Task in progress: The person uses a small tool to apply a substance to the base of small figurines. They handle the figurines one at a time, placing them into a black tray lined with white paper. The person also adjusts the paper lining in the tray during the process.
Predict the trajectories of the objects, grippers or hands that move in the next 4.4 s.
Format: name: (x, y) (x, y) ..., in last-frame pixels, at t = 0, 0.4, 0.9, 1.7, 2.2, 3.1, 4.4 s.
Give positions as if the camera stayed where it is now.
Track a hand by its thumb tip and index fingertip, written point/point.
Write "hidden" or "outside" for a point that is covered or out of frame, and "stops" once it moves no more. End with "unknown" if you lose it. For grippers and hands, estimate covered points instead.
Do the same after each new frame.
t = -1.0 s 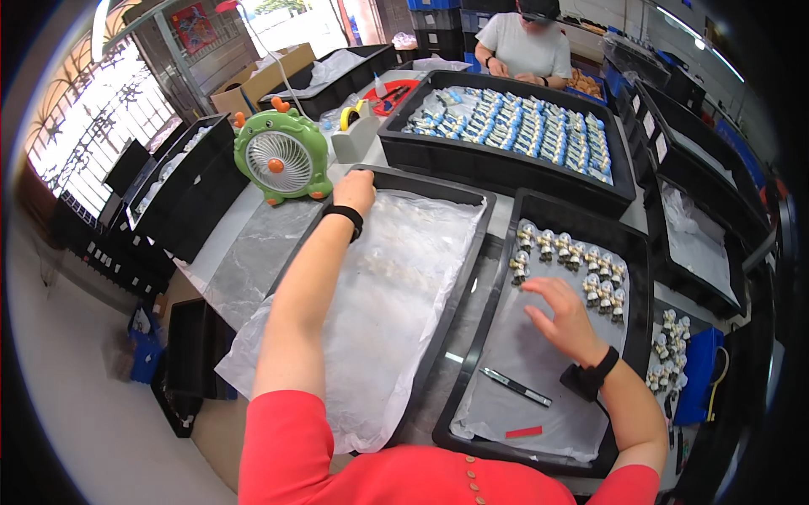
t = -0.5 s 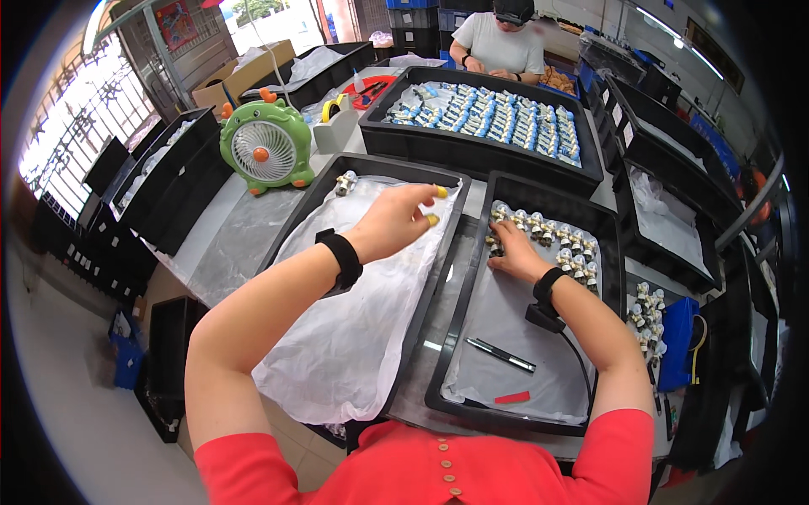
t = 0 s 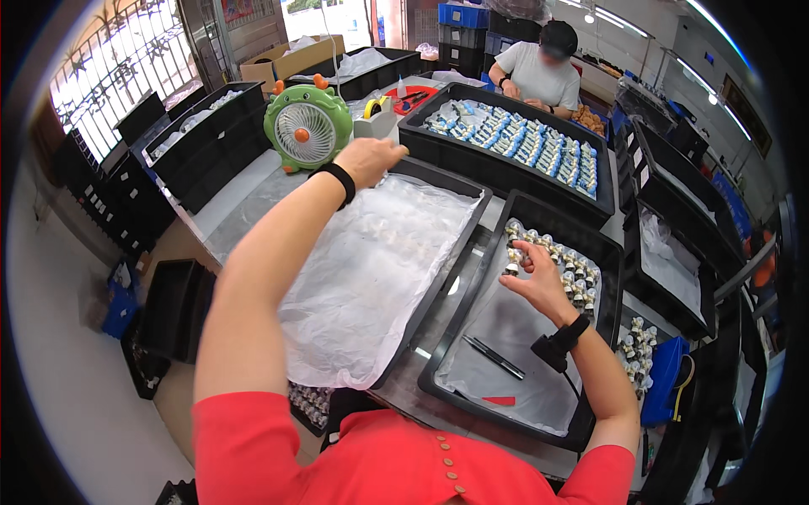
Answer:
small white and gold figurine: (514, 259) (507, 270) (506, 270) (501, 275) (501, 279) (496, 289) (497, 288)
left hand: (386, 166)/(397, 159) (482, 325)/(497, 298) (506, 287)/(503, 248) (488, 266)/(497, 257) (489, 269)/(497, 260) (496, 287)/(514, 275) (486, 258)/(512, 270)
right hand: (506, 280)/(517, 244) (494, 302)/(524, 236) (496, 305)/(522, 250) (494, 308)/(520, 247) (496, 310)/(528, 243) (488, 315)/(503, 260) (488, 318)/(510, 259)

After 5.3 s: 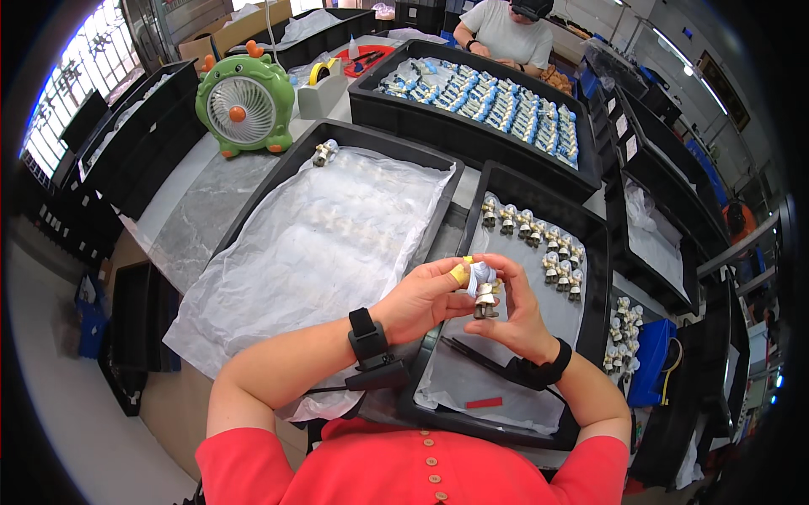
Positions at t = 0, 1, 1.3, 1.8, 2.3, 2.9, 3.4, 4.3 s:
left hand: (462, 266)/(484, 266) (461, 269)/(476, 265) (459, 268)/(472, 263) (458, 272)/(468, 265) (460, 270)/(472, 272) (458, 272)/(466, 269) (458, 272)/(465, 268) (456, 270)/(465, 262)
right hand: (465, 329)/(484, 260) (480, 318)/(489, 251) (488, 309)/(488, 265) (474, 318)/(490, 259) (465, 327)/(482, 259) (486, 306)/(490, 269) (482, 312)/(489, 271) (469, 316)/(483, 266)

